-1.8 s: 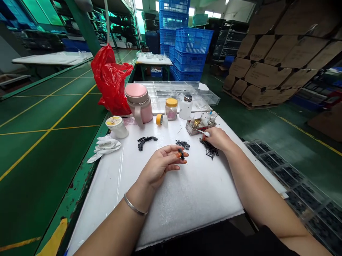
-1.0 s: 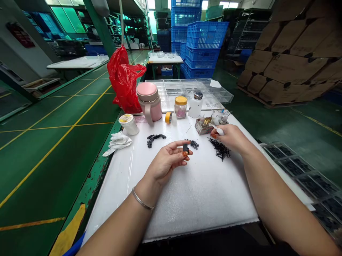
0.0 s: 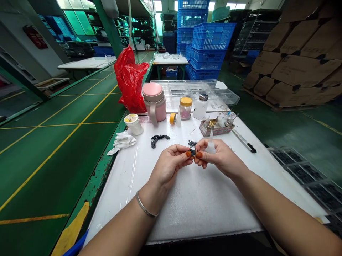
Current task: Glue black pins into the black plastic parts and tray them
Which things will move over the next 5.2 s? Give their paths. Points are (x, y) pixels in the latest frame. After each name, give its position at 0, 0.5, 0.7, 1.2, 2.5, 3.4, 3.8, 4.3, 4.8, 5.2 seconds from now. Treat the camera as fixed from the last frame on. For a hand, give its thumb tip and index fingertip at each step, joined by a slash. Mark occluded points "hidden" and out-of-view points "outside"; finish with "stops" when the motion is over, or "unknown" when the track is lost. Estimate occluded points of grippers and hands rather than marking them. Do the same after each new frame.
small white glue bottle: (211, 146) (215, 147) (216, 149) (213, 153) (210, 150) (219, 135) (216, 137) (215, 141) (216, 128) (230, 132)
black plastic part: (192, 152) (189, 149) (189, 150) (193, 152) (194, 150) (206, 137) (203, 139) (198, 144) (184, 144) (183, 145)
left hand: (195, 153)/(190, 152) (193, 151)/(191, 149) (195, 152)/(192, 149) (198, 152)/(193, 151) (197, 153)/(193, 153) (191, 141)/(190, 142) (190, 144)/(189, 147) (192, 140)/(195, 143) (186, 146)/(187, 143) (186, 147)/(189, 144)
right hand: (195, 154)/(196, 154) (197, 150)/(196, 148) (199, 149)/(198, 150) (201, 151)/(201, 154) (194, 154)/(195, 154) (207, 138)/(209, 142) (204, 140)/(207, 143) (200, 144)/(201, 146) (211, 130)/(208, 122) (221, 135)/(226, 131)

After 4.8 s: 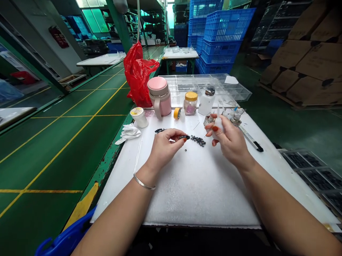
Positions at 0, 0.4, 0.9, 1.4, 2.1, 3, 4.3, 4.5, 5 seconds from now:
small white glue bottle: (218, 123) (230, 127) (226, 128) (226, 128) (225, 129) (225, 130) (238, 120) (225, 120) (206, 141)
black plastic part: (184, 137) (183, 138) (185, 139) (185, 139) (185, 139) (185, 140) (184, 139) (184, 138) (192, 141)
right hand: (212, 124)/(210, 116) (221, 129)/(227, 125) (221, 129)/(221, 128) (221, 128)/(221, 129) (219, 129)/(220, 129) (218, 130)/(219, 129) (240, 116)/(236, 119) (217, 128)/(225, 119) (193, 145)/(194, 145)

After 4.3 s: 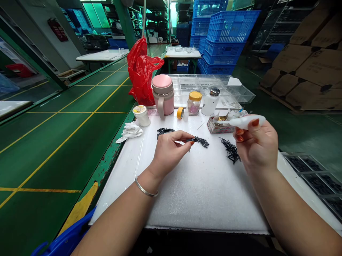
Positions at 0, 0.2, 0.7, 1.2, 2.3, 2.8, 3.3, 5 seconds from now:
small white glue bottle: (247, 122) (233, 122) (213, 142) (216, 143) (224, 136) (219, 142) (220, 146) (216, 143)
black plastic part: (190, 139) (190, 138) (198, 142) (198, 141) (208, 139) (201, 146) (201, 150) (205, 147)
tiny black plastic fitting: (189, 151) (189, 151) hidden hidden hidden (195, 144) (195, 141) hidden
left hand: (194, 142)/(196, 139) (196, 142)/(195, 137) (199, 143)/(196, 140) (200, 143)/(195, 143) (186, 150)/(189, 151) (196, 143)/(190, 144) (197, 145)/(193, 142) unknown
right hand: (250, 118)/(245, 121) (225, 130)/(232, 121) (200, 147)/(200, 146) (198, 152)/(200, 149) (209, 136)/(214, 145) (201, 144)/(206, 151) (203, 147)/(207, 155) (205, 148)/(208, 148)

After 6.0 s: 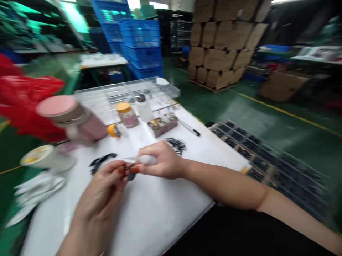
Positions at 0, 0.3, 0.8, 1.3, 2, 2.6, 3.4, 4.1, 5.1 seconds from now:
black plastic part: (131, 173) (131, 180) (131, 178) (133, 179) (130, 177) (132, 179) (132, 166) (135, 165) (132, 166)
left hand: (130, 170)/(122, 163) (124, 171)/(124, 168) (125, 173)/(128, 169) (129, 174)/(129, 170) (126, 169)/(128, 166) (129, 174)/(130, 173) (133, 170)/(131, 164) (137, 174)/(135, 161) (135, 172)/(131, 157)
right hand: (130, 173)/(140, 171) (128, 180)/(142, 177) (130, 176)/(144, 177) (132, 176)/(146, 178) (122, 178)/(142, 177) (130, 177)/(144, 178) (129, 170)/(142, 171) (135, 168)/(148, 170) (132, 168)/(144, 171)

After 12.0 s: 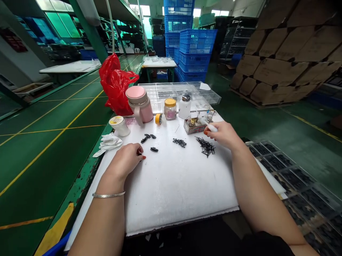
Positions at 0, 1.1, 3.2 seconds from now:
small white glue bottle: (212, 128) (191, 138) (200, 129)
black plastic part: (139, 152) (159, 147) hidden
left hand: (142, 156)/(142, 154) (164, 149)/(162, 143) unknown
right hand: (207, 133)/(205, 134) (188, 142)/(187, 142) (201, 134)/(196, 133)

